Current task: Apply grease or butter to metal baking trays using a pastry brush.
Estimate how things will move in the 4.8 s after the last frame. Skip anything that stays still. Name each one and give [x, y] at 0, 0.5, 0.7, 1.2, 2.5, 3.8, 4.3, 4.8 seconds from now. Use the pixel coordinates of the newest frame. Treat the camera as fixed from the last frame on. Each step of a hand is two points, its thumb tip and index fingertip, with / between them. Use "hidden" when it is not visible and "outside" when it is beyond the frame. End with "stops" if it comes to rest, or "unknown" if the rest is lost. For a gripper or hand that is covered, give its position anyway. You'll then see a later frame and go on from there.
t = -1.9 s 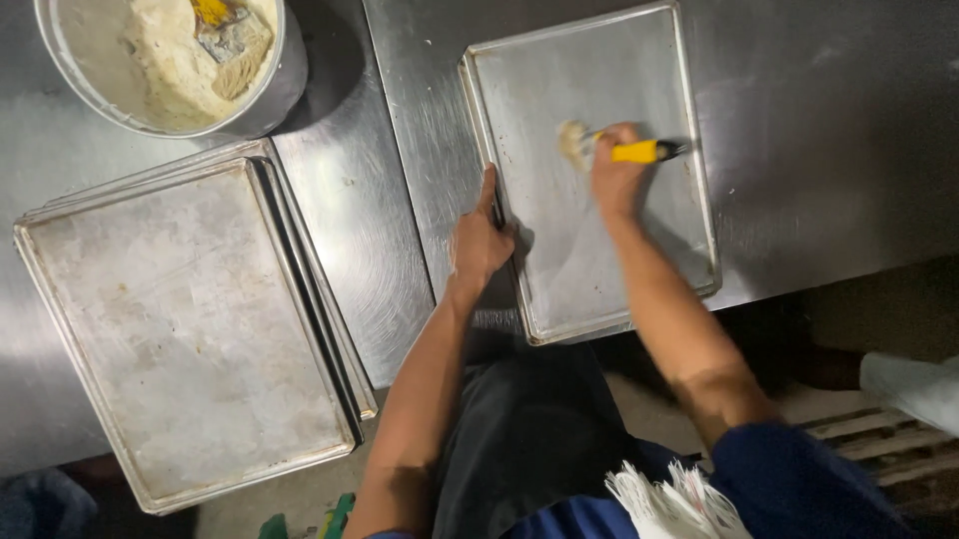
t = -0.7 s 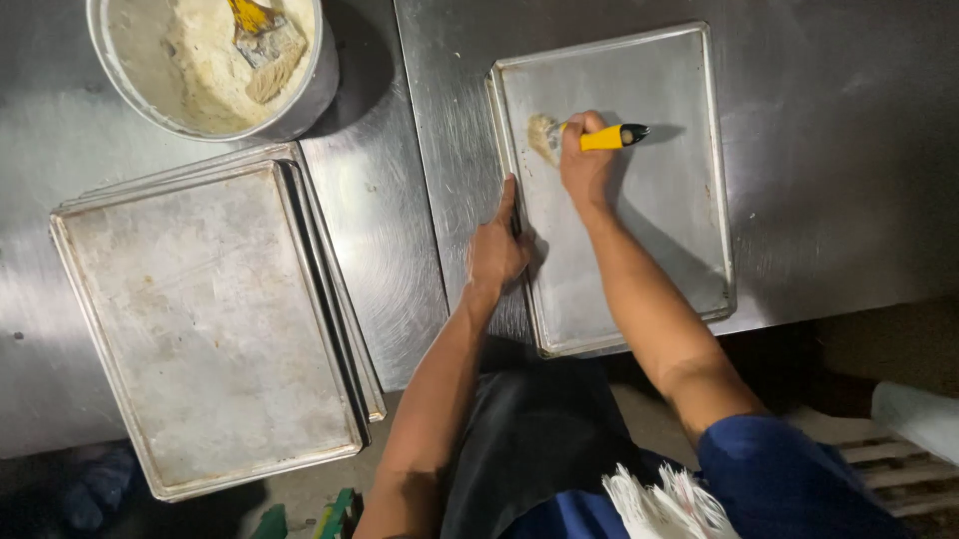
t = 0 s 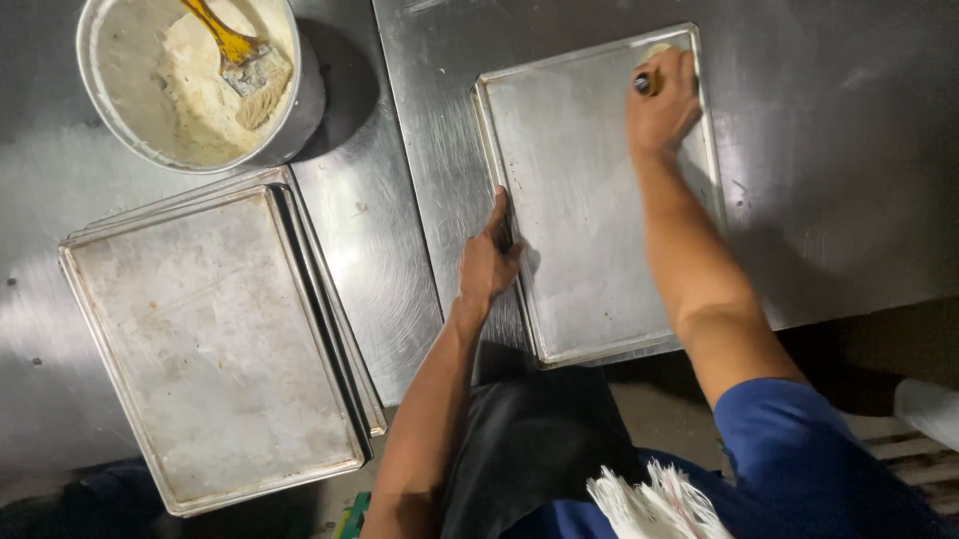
yellow-handled pastry brush: [649, 76] [531, 118] [562, 94] [680, 39] [749, 252] [666, 251] [457, 196] [250, 106]
plain metal baking tray: [605, 195] [609, 196] [609, 194] [610, 193] [584, 196] [213, 376] stops
white tub of grease: [199, 75] [199, 75] [199, 75] [199, 75] [199, 75] [199, 75] [188, 73] [254, 74]
left hand: [519, 248]/[494, 185] [520, 248]/[492, 185] [519, 249]/[491, 185] [516, 250]/[493, 184] [482, 287]/[473, 292] outside [185, 153]/[130, 132] [225, 179]/[199, 165]
right hand: [649, 62]/[660, 63] [512, 101]/[516, 115] [547, 79]/[548, 87] [683, 23]/[691, 30] [733, 229]/[729, 221] [645, 226]/[642, 231] [444, 180]/[441, 168] [224, 108]/[255, 93]

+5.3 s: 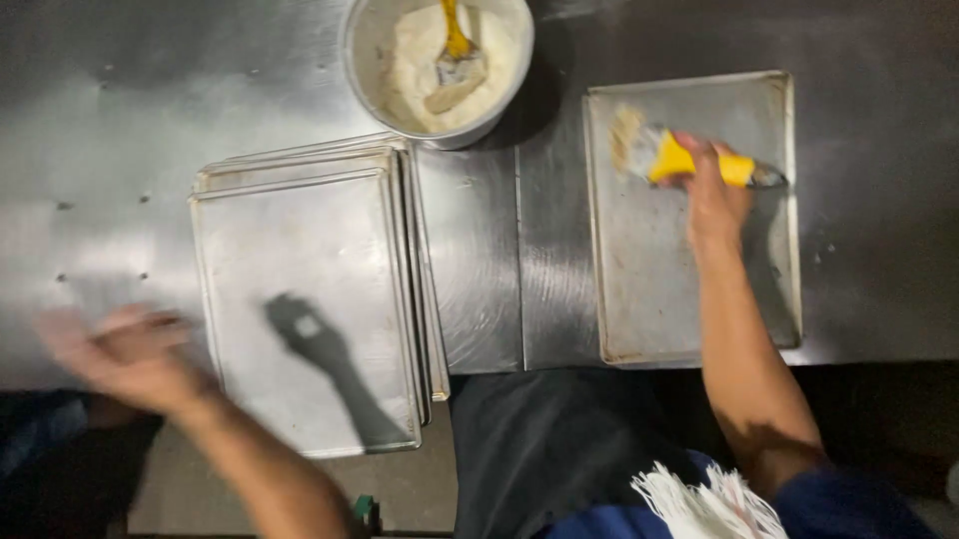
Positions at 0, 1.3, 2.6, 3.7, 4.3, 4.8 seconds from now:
yellow-handled pastry brush: [692, 159] [661, 348] [647, 275] [740, 178] [687, 175] [721, 129]
left hand: [150, 324]/[108, 319] [594, 256]/[586, 199] [597, 252]/[590, 198] [592, 251]/[589, 198] [594, 251]/[585, 195] [589, 249]/[585, 192]
right hand: [696, 147]/[682, 143] [664, 326]/[664, 334] [648, 252]/[648, 256] [748, 160]/[751, 162] [676, 157]/[673, 160] [724, 111]/[728, 113]

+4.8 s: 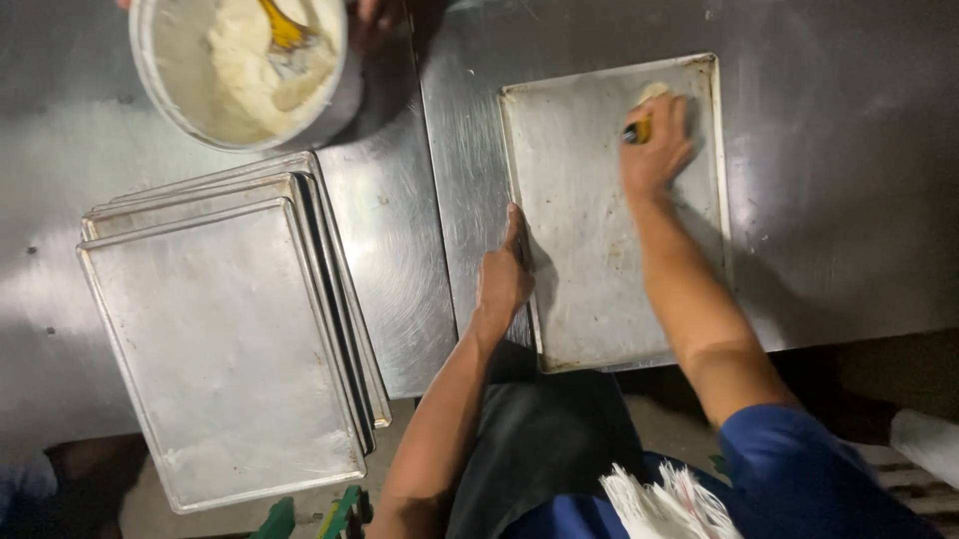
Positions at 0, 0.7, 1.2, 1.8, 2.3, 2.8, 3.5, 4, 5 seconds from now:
yellow-handled pastry brush: [641, 124] [666, 94] [649, 90] [744, 197] [804, 208] [686, 261] [421, 374] [297, 420] outside
metal baking tray with dark spots: [617, 214] [621, 213] [623, 214] [631, 218] [657, 217] [539, 252] [247, 356] stops
left hand: [517, 261]/[507, 201] [517, 270]/[504, 201] [517, 267]/[505, 203] [545, 290]/[529, 271] [597, 308]/[573, 289] [430, 325]/[427, 319] outside outside outside
right hand: [643, 104]/[648, 106] [658, 72]/[656, 82] [651, 85]/[663, 69] [733, 177]/[728, 175] [798, 189]/[786, 191] [672, 242]/[664, 249] [405, 358]/[401, 357] [280, 399]/[281, 401] outside

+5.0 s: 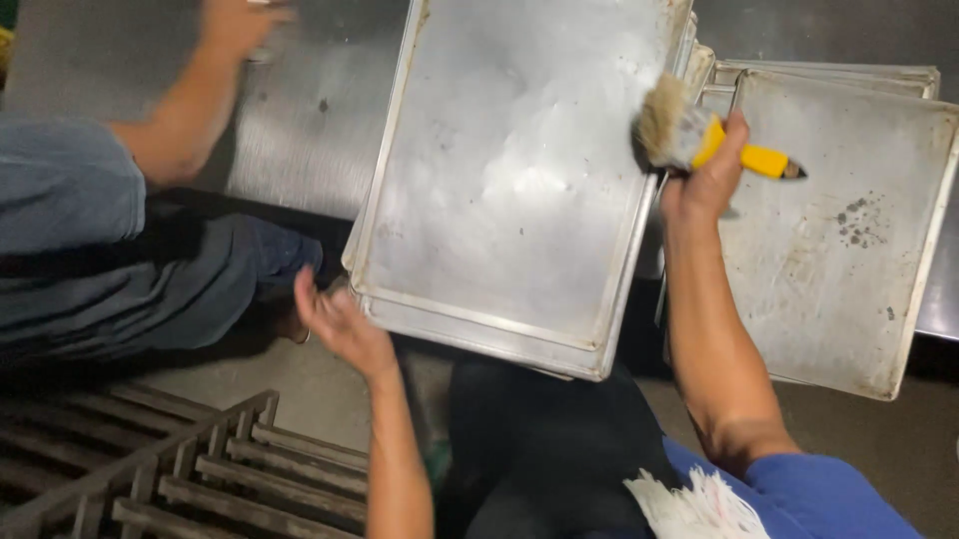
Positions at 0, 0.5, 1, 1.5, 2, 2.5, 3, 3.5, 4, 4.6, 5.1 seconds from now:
yellow-handled pastry brush: [716, 145] [703, 159] [711, 107] [686, 160] [699, 150] [673, 135] [625, 114] [741, 36] outside [811, 421] [855, 366]
metal baking tray with dark spots: [817, 234] [817, 234] [817, 234] [817, 234] [817, 234] [817, 234] [817, 234] [817, 234] [817, 234] [814, 268] [851, 201]
short stack of metal baking trays: [806, 229] [806, 229] [806, 229] [806, 229] [806, 229] [806, 229] [806, 229] [806, 229] [806, 229] [814, 271] [838, 214]
tall stack of metal baking trays: [518, 183] [529, 181] [512, 132] [505, 143] [524, 139] [492, 110] [452, 85] [449, 56] [480, 24] stops
shiny metal baking tray with brown-stained rim: [521, 157] [526, 146] [509, 97] [502, 114] [523, 104] [493, 71] [446, 47] [439, 17] outside stops
left hand: [348, 292]/[327, 269] [445, 346]/[448, 315] unknown
right hand: [740, 116]/[714, 113] [729, 121]/[708, 126] [736, 79]/[712, 80] [706, 139]/[690, 138] [717, 134]/[698, 127] [692, 128]/[679, 117] [646, 107]/[634, 95] [760, 14]/[742, 5] outside [848, 435]/[847, 409] [881, 362]/[870, 348]

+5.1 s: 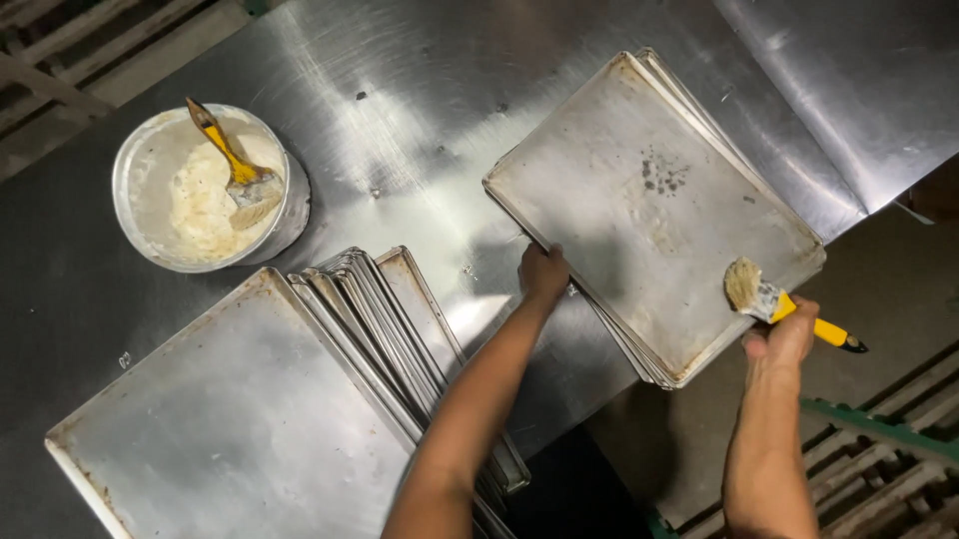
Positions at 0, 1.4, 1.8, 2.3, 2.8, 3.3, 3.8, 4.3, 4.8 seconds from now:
yellow-handled pastry brush: [788, 310] [420, 139] [675, 328] [666, 339] [530, 331] outside outside outside outside
metal baking tray with dark spots: [653, 219] [546, 159] stops
short stack of metal baking trays: [653, 222] outside stops
white tub of grease: [210, 189] [288, 143] [508, 283] [535, 320] stops
tall stack of metal baking trays: [292, 422] [292, 422] [292, 422] [292, 422] [350, 393] [367, 404] [320, 472] [316, 472] [301, 486]
shiny metal baking tray with brown-stained rim: [247, 431] [247, 431] [247, 431] [247, 431] [326, 392] [343, 408] [294, 492] [281, 503] [265, 516]
left hand: [558, 245]/[552, 249] [197, 193]/[184, 177] [422, 310]/[406, 296] [400, 407]/[375, 361] outside outside outside outside outside
right hand: [798, 294]/[780, 285] [422, 106]/[410, 115] [672, 297]/[639, 308] [661, 329]/[656, 341] [522, 331]/[533, 324] outside outside outside outside

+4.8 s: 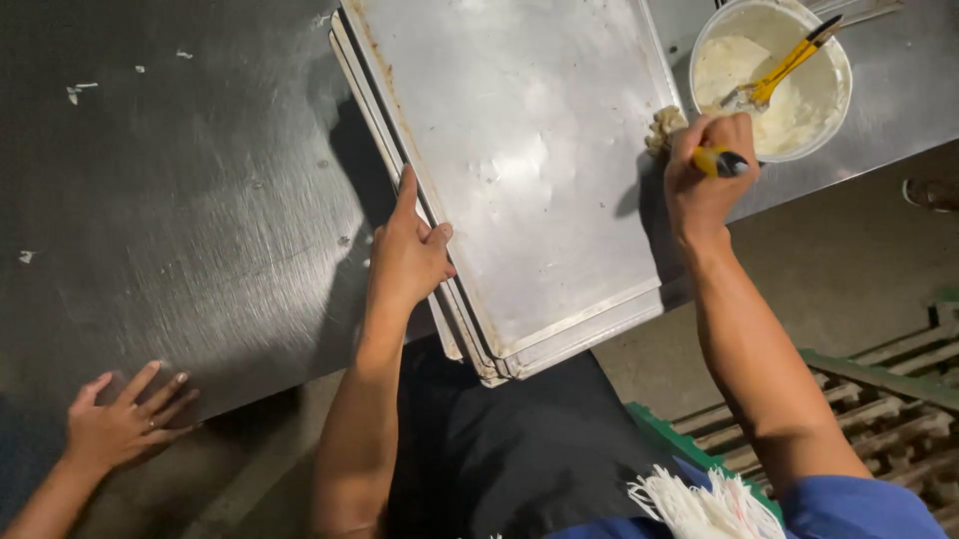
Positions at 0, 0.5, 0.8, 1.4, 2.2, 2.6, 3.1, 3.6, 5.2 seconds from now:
yellow-handled pastry brush: [701, 153] [507, 229] [603, 119] [573, 67] outside outside [410, 31] outside [783, 189]
tall stack of metal baking trays: [518, 174] [546, 169] [538, 164] [539, 158] [528, 152] [531, 155] [546, 155] [543, 156] [565, 151]
shiny metal baking tray with brown-stained rim: [524, 157] [545, 153] [538, 148] [537, 139] [531, 135] [535, 136] [542, 137] [544, 135] [177, 282]
left hand: [447, 233]/[403, 168] [445, 235]/[408, 171] [443, 235]/[396, 169] [443, 234]/[400, 168] [441, 233]/[390, 164] [444, 230]/[399, 164] [436, 229]/[391, 164] [436, 229]/[386, 159] [34, 371]/[41, 351]
right hand: [686, 129]/[689, 149] [483, 197]/[496, 224] [579, 92]/[584, 126] [581, 42]/[581, 39] outside outside [386, 8]/[396, 33] outside [833, 122]/[807, 119]

